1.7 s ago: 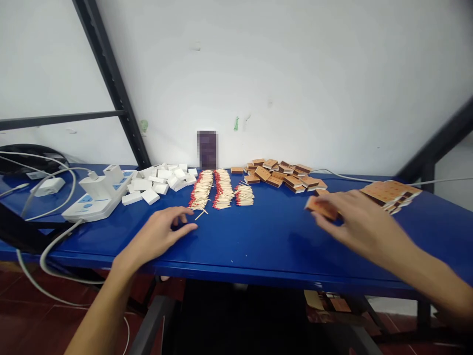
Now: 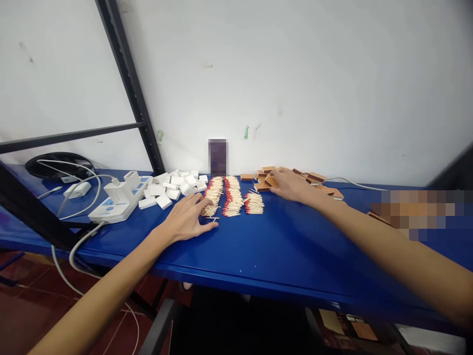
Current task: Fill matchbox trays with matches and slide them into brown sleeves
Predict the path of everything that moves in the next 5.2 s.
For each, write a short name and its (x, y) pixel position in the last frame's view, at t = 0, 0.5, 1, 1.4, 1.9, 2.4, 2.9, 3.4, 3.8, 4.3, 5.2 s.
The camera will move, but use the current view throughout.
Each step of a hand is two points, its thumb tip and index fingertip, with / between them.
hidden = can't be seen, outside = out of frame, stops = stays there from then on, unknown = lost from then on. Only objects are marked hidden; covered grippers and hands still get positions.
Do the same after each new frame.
brown matchbox sleeve: (272, 181) (273, 179) (263, 222) (273, 231) stops
left hand: (217, 223)/(211, 206) (210, 221)/(210, 216) (206, 219)/(208, 219) (190, 207)/(193, 201) (187, 198)/(185, 192) (216, 258)/(222, 260) (201, 210)/(210, 214) (193, 203)/(194, 204) (200, 218)/(202, 218) (202, 219)/(205, 222) (202, 221)/(204, 220)
right hand: (271, 186)/(271, 180) (273, 183)/(271, 170) (267, 231)/(254, 216) (276, 238)/(263, 228) (247, 241)/(251, 241) (260, 207)/(259, 207) (246, 236)/(237, 227) (253, 198)/(248, 195) (252, 197)/(249, 197) (250, 198)/(245, 201) (253, 190)/(251, 195)

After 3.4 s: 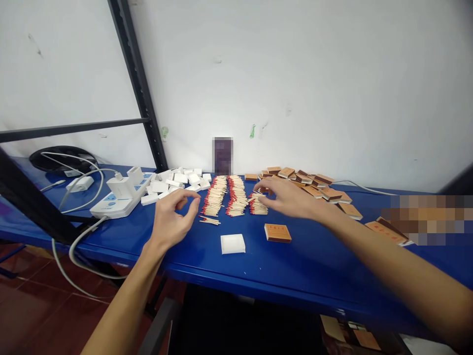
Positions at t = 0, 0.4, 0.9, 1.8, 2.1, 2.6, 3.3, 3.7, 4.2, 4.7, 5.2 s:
red-tipped match: hidden hidden (253, 200) (255, 192) (233, 238) (233, 241) (233, 241) (233, 241) (233, 241) hidden hidden
red-tipped match: hidden hidden hidden hidden hidden hidden hidden (257, 200) (237, 221) (235, 243) hidden
red-tipped match: hidden hidden hidden hidden hidden hidden hidden (213, 223) (213, 223) (227, 228) hidden
left hand: (197, 200)/(199, 202) (204, 216)/(205, 217) (206, 218)/(208, 221) (206, 220)/(207, 219) (206, 223)/(208, 222) (206, 221)/(208, 221) (204, 222)/(207, 223) (205, 222)/(207, 224) (206, 223)/(207, 225) (219, 228)/(218, 231) (213, 224)/(215, 225)
right hand: (259, 198)/(254, 195) (257, 197)/(254, 197) (255, 198)/(250, 201) (260, 189)/(257, 195) (240, 232)/(234, 239) (261, 199)/(255, 199) (256, 197)/(255, 201) (254, 198)/(253, 201) (247, 216)/(248, 220) (243, 223)/(245, 227) (246, 239)/(245, 241)

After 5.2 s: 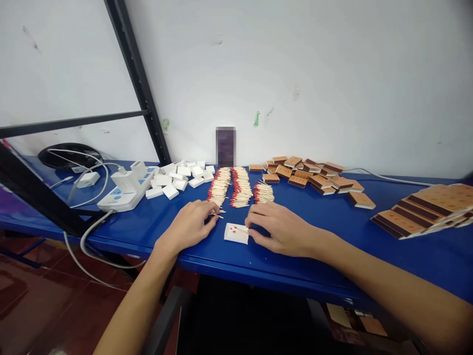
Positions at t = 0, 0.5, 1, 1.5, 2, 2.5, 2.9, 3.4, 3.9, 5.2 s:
red-tipped match: (241, 229) (248, 254) (248, 254) (248, 254) hidden hidden hidden hidden hidden hidden
left hand: (217, 216)/(218, 216) (229, 218)/(229, 222) (224, 224)/(235, 213) (230, 236)/(241, 216) (217, 214)/(215, 215) (234, 217)/(233, 220) (216, 204)/(216, 208) (215, 210)/(215, 211) (215, 211)/(214, 216) (217, 211)/(218, 209)
right hand: (250, 230)/(249, 231) (250, 225)/(249, 229) (255, 219)/(256, 224) (255, 261)/(256, 259) (244, 224)/(244, 226) (251, 219)/(247, 217) (252, 219)/(249, 219) (249, 223)/(247, 227) (238, 223)/(238, 226) (239, 226)/(239, 227)

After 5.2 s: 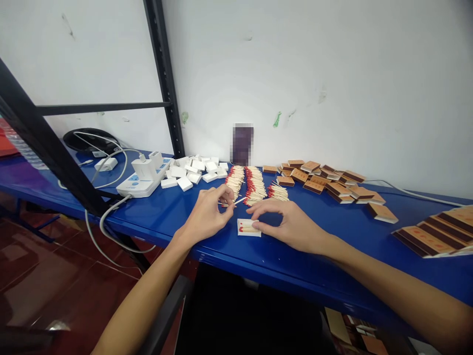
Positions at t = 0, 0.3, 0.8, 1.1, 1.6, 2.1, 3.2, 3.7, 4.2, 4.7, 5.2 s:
white matchbox tray: (249, 228) (249, 227) (248, 226) (248, 230) (249, 230) (250, 230) (250, 231) (251, 246) (252, 244) (252, 242) (252, 233)
left hand: (233, 205)/(234, 203) (241, 216)/(242, 211) (228, 205)/(227, 208) (227, 206)/(227, 208) (235, 204)/(237, 210) (246, 219)/(239, 228) (244, 223)/(239, 230) (252, 229)/(245, 240) (251, 230)/(243, 241) (249, 226)/(243, 239) (241, 211)/(240, 224)
right hand: (255, 223)/(254, 223) (257, 231)/(253, 212) (258, 233)/(258, 233) (258, 237)/(252, 234) (259, 241)/(255, 240) (259, 238)/(248, 239) (259, 242)/(245, 236) (258, 269)/(246, 255) (262, 272)/(247, 253) (258, 265)/(247, 248) (257, 241)/(255, 231)

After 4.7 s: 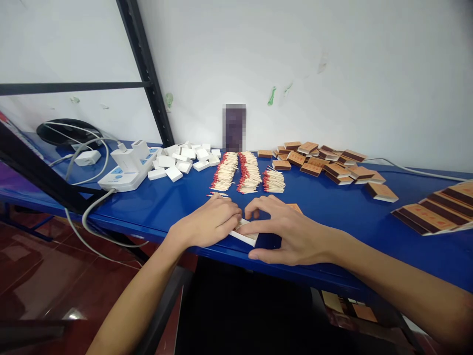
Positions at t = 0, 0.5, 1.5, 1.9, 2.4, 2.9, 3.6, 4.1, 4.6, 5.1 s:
white matchbox tray: (245, 232) (245, 223) (245, 228) (245, 227) (244, 227) (244, 227) (245, 222) stops
left hand: (242, 216)/(236, 229) (233, 200)/(233, 214) (233, 217)/(227, 224) (233, 218)/(228, 224) (235, 215)/(229, 222) (222, 199)/(221, 201) (253, 217)/(251, 218) (219, 204)/(216, 206) (238, 210)/(235, 213) (222, 200)/(219, 207)
right hand: (251, 255)/(240, 239) (250, 231)/(248, 220) (251, 240)/(245, 233) (252, 239)/(244, 228) (253, 239)/(244, 229) (252, 239)/(252, 238) (254, 234)/(253, 209) (254, 217)/(254, 221) (257, 201)/(255, 209) (265, 192)/(261, 197)

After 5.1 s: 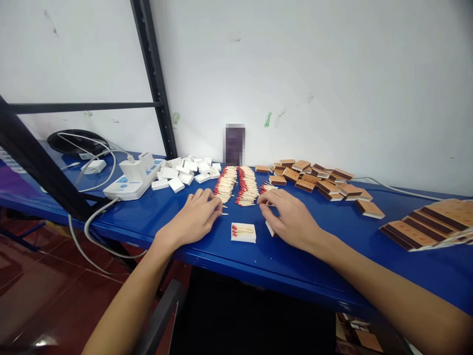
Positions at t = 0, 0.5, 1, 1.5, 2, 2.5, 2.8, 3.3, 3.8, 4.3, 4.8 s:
red-tipped match: hidden (221, 209) (223, 215) (224, 214) (224, 214) (243, 230) hidden hidden hidden hidden hidden
left hand: (223, 211)/(220, 217) (218, 205)/(216, 209) (220, 209)/(216, 216) (224, 203)/(221, 211) (222, 211)/(218, 215) (239, 222)/(235, 228) (218, 202)/(217, 201) (215, 199)/(214, 201) (213, 199)/(211, 203) (216, 192)/(216, 197) (242, 210)/(241, 214)
right hand: (262, 204)/(260, 209) (256, 202)/(254, 207) (259, 203)/(259, 210) (255, 225)/(255, 228) (258, 204)/(258, 209) (262, 207)/(263, 210) (256, 220)/(259, 226) (258, 206)/(260, 211) (276, 194)/(277, 199) (271, 202)/(271, 206) (273, 203)/(275, 208)

